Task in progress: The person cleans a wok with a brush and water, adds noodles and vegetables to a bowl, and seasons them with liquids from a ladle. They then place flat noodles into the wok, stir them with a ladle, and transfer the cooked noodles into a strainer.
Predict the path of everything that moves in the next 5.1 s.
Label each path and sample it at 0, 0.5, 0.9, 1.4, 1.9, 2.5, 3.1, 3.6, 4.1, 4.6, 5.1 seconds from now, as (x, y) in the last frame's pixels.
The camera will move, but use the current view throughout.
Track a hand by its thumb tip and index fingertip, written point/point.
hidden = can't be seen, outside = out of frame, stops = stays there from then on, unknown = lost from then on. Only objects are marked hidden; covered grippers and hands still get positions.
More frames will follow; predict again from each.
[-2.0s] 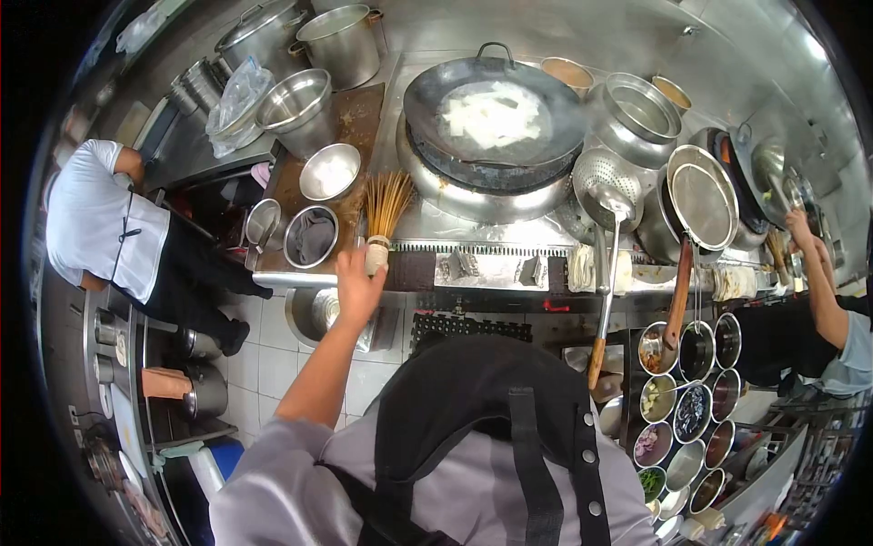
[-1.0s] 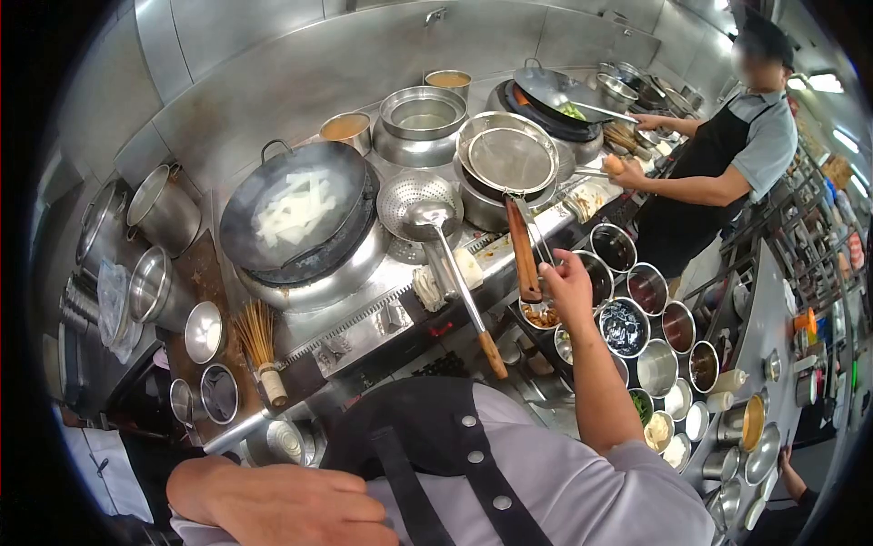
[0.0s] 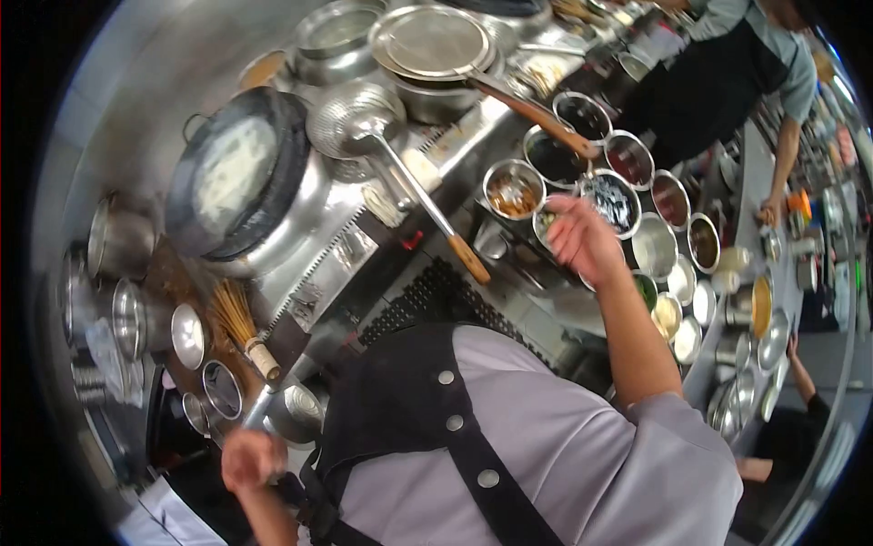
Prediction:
steel bowl of noodles and green vegetables: hidden (687, 438) (687, 438) (687, 438) (687, 438) (687, 438) (638, 411) (545, 325) (450, 321) (461, 283) (497, 273)
white towel: hidden (582, 308) (572, 324) (591, 334) (587, 322) (582, 308) stops
left hand: (243, 457)/(263, 448) (411, 403)/(406, 396) (569, 360)/(573, 348) (598, 379)/(597, 375) (450, 421)/(437, 400) (453, 314)/(446, 301) (560, 404)/(565, 395) (507, 352)/(511, 336) (429, 360)/(422, 343) (429, 319)/(427, 305) (465, 304)/(463, 289)
right hand: (585, 193)/(550, 202) (638, 338)/(634, 334) (580, 328)/(573, 332) (583, 373)/(576, 368) (607, 370)/(599, 369) (668, 459)/(661, 454) (641, 438)/(641, 431) (604, 353)/(595, 349) (598, 301)/(592, 297) (631, 281)/(630, 274) (632, 366)/(628, 366)

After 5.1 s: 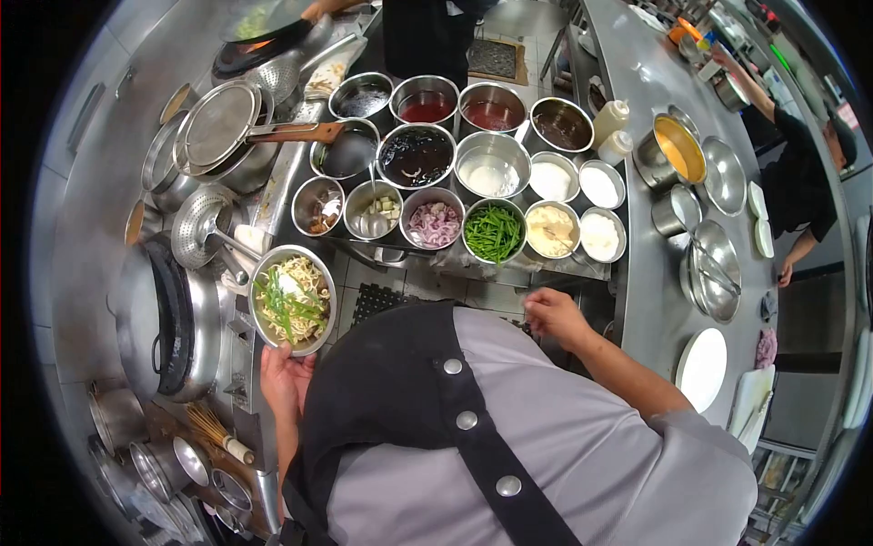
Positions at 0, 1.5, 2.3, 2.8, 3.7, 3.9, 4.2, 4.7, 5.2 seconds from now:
steel bowl of noodles and green vegetables: (292, 299) (283, 387) (267, 498) (295, 523) (246, 309) (259, 298) (262, 298) (248, 313) (225, 418)
metal tongs: hidden hidden hidden (208, 503) (409, 190) (419, 163) (423, 163) (410, 153) (197, 329)
left hand: (282, 339)/(280, 326) (291, 423)/(284, 412) (284, 523)/(279, 520) (310, 538)/(306, 536) (232, 347)/(232, 332) (248, 334)/(247, 321) (255, 335)/(253, 324) (237, 350)/(237, 340) (231, 453)/(225, 443)
right hand: (525, 303)/(523, 305) (393, 277)/(390, 270) (218, 463)/(212, 455) (208, 485)/(206, 481) (449, 220)/(449, 200) (463, 170)/(460, 160) (464, 164)/(467, 162) (460, 164)/(456, 150) (204, 329)/(198, 313)

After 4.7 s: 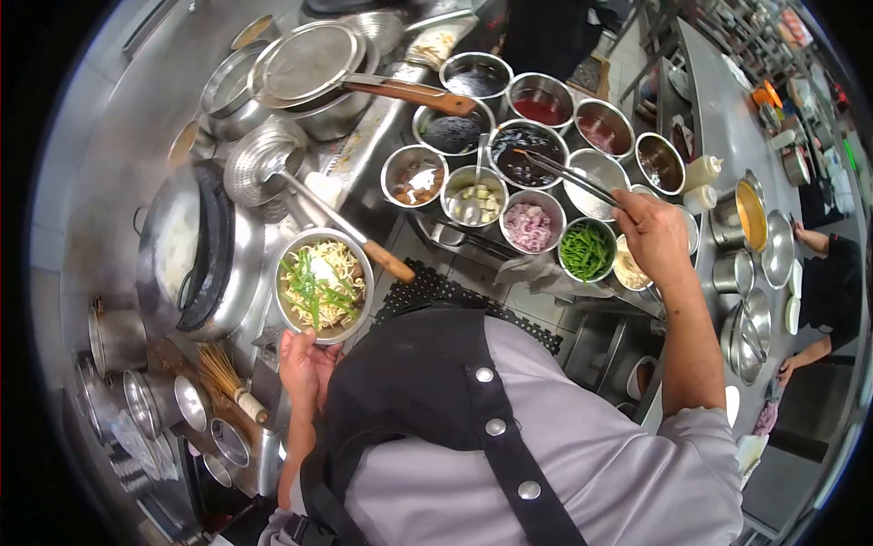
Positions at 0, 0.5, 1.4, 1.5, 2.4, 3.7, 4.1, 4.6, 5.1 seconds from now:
long steel ladle with wooden handle: (331, 216) (331, 216) (331, 216) (331, 216) (331, 216) (596, 191) (614, 181) (616, 179) (642, 211)
steel bowl of noodles and green vegetables: (323, 284) (256, 390) (273, 471) (276, 479) (269, 445) (434, 248) (479, 220) (490, 210) (502, 176)
metal tongs: (570, 176) (254, 292) (226, 350) (227, 359) hidden hidden hidden hidden hidden
left hand: (306, 326)/(305, 313) (263, 423)/(256, 411) (293, 488)/(285, 483) (296, 493)/(288, 488) (286, 468)/(276, 457) (411, 290)/(409, 274) (450, 254)/(450, 247) (462, 240)/(461, 234) (478, 200)/(475, 194)
right hand: (617, 210)/(616, 194) (265, 295)/(260, 275) (228, 339)/(226, 328) (226, 350)/(224, 339) (328, 368)/(322, 354) (614, 262)/(610, 240) (658, 244)/(639, 233) (660, 240)/(642, 228) (698, 304)/(669, 279)

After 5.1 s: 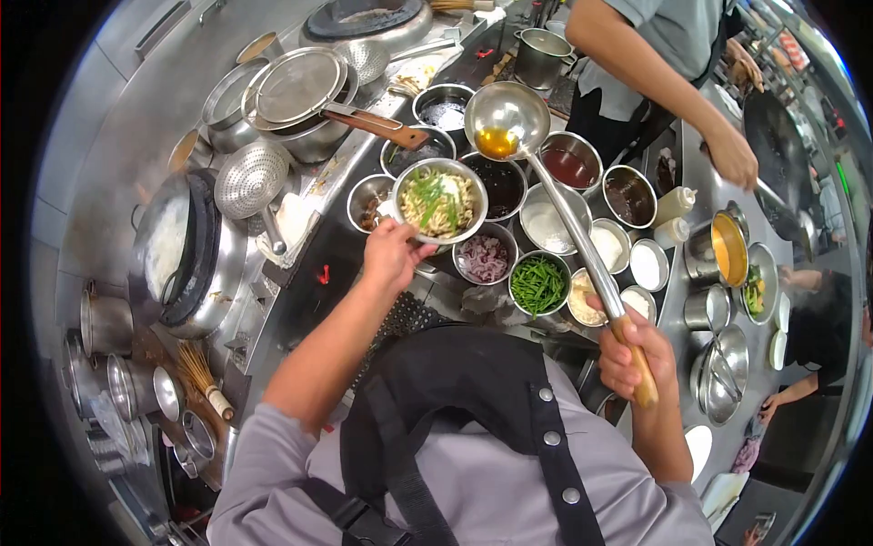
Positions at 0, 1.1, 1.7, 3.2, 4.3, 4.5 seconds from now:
long steel ladle with wooden handle: (570, 225) (567, 197) (570, 232) (287, 321) (620, 297) (662, 434)
steel bowl of noodles and green vegetables: (439, 201) (426, 208) (466, 181) (289, 312) (411, 339) (487, 309)
left hand: (415, 223)/(413, 217) (402, 234)/(400, 224) (441, 199)/(438, 194) (278, 344)/(276, 332) (390, 368)/(390, 354) (456, 332)/(457, 320)
right hand: (631, 320)/(597, 295) (598, 267)/(581, 253) (610, 367)/(600, 329) (449, 438)/(426, 369) (619, 327)/(617, 323) (652, 434)/(650, 424)

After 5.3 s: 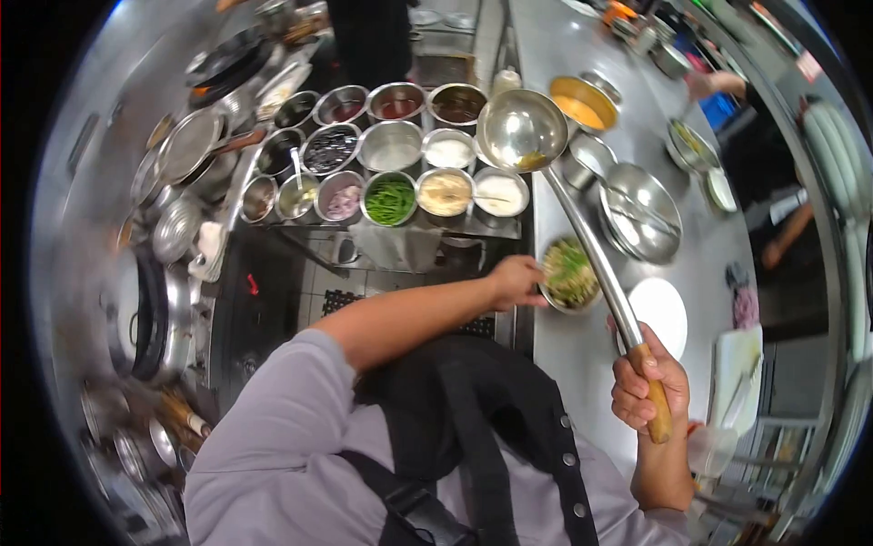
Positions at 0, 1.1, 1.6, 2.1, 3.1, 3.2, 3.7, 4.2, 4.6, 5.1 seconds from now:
long steel ladle with wooden handle: (589, 246) (96, 347) (102, 308) (98, 299) (116, 258) (130, 258) (176, 254) (186, 248) stops
dark gray cloth: (194, 468) (194, 468) (190, 469) (160, 431) (168, 411) (170, 412) (206, 387) (193, 359) (194, 345) (196, 355)
left hand: (545, 280)/(543, 273) (191, 445)/(188, 445) (191, 462)/(186, 478) (149, 441)/(148, 424) (155, 415)/(156, 401) (156, 416)/(157, 402) (187, 384)/(197, 374) (172, 361)/(181, 346) (174, 338)/(187, 331) (171, 358)/(190, 341)
right hand: (653, 356)/(615, 315) (138, 301)/(130, 292) (138, 281)/(131, 276) (124, 263)/(125, 267) (172, 242)/(162, 229) (181, 238)/(173, 226) (241, 254)/(242, 242) (364, 269)/(369, 267) (343, 268)/(344, 264) (248, 265)/(250, 255)

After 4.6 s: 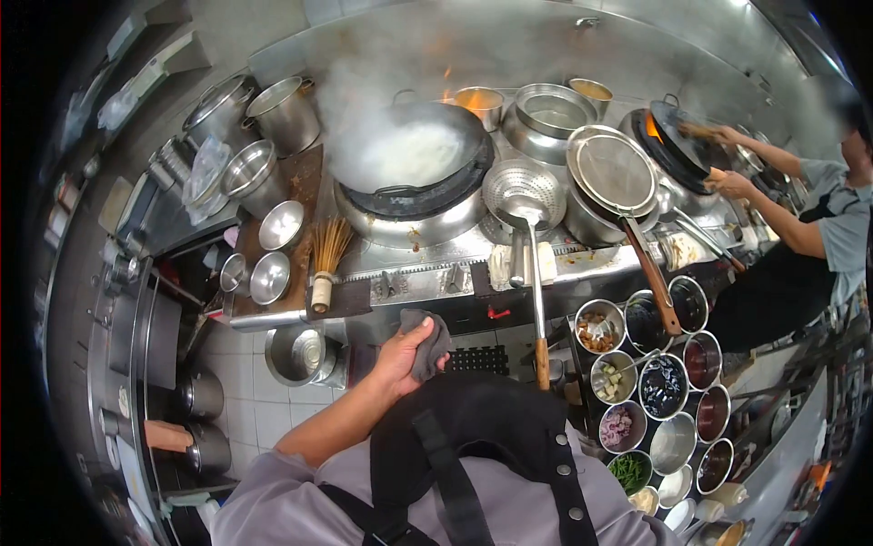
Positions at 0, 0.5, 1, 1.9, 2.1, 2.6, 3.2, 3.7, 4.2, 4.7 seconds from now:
long steel ladle with wooden handle: (536, 287) (535, 285) (443, 190) (413, 157) (426, 141) (475, 136) (456, 183) (392, 183) (427, 184) (447, 168)
dark gray cloth: (426, 343) (416, 349) (332, 304) (312, 277) (326, 273) (369, 280) (377, 265) (346, 278) (345, 278) (341, 287)
left hand: (424, 315)/(437, 323) (396, 316)/(429, 335) (319, 284)/(353, 293) (301, 266)/(331, 267) (311, 263)/(341, 265) (347, 267)/(377, 274) (365, 246)/(391, 259) (338, 261)/(362, 269) (335, 260)/(360, 269) (339, 270)/(353, 277)
right hand: (548, 424)/(551, 418) (537, 368)/(544, 352) (515, 300)/(521, 267) (461, 211)/(463, 186) (467, 190)/(469, 170) (495, 239)/(497, 218) (496, 270)/(498, 252) (455, 210)/(450, 207) (462, 273)/(470, 239) (505, 228)/(502, 196)

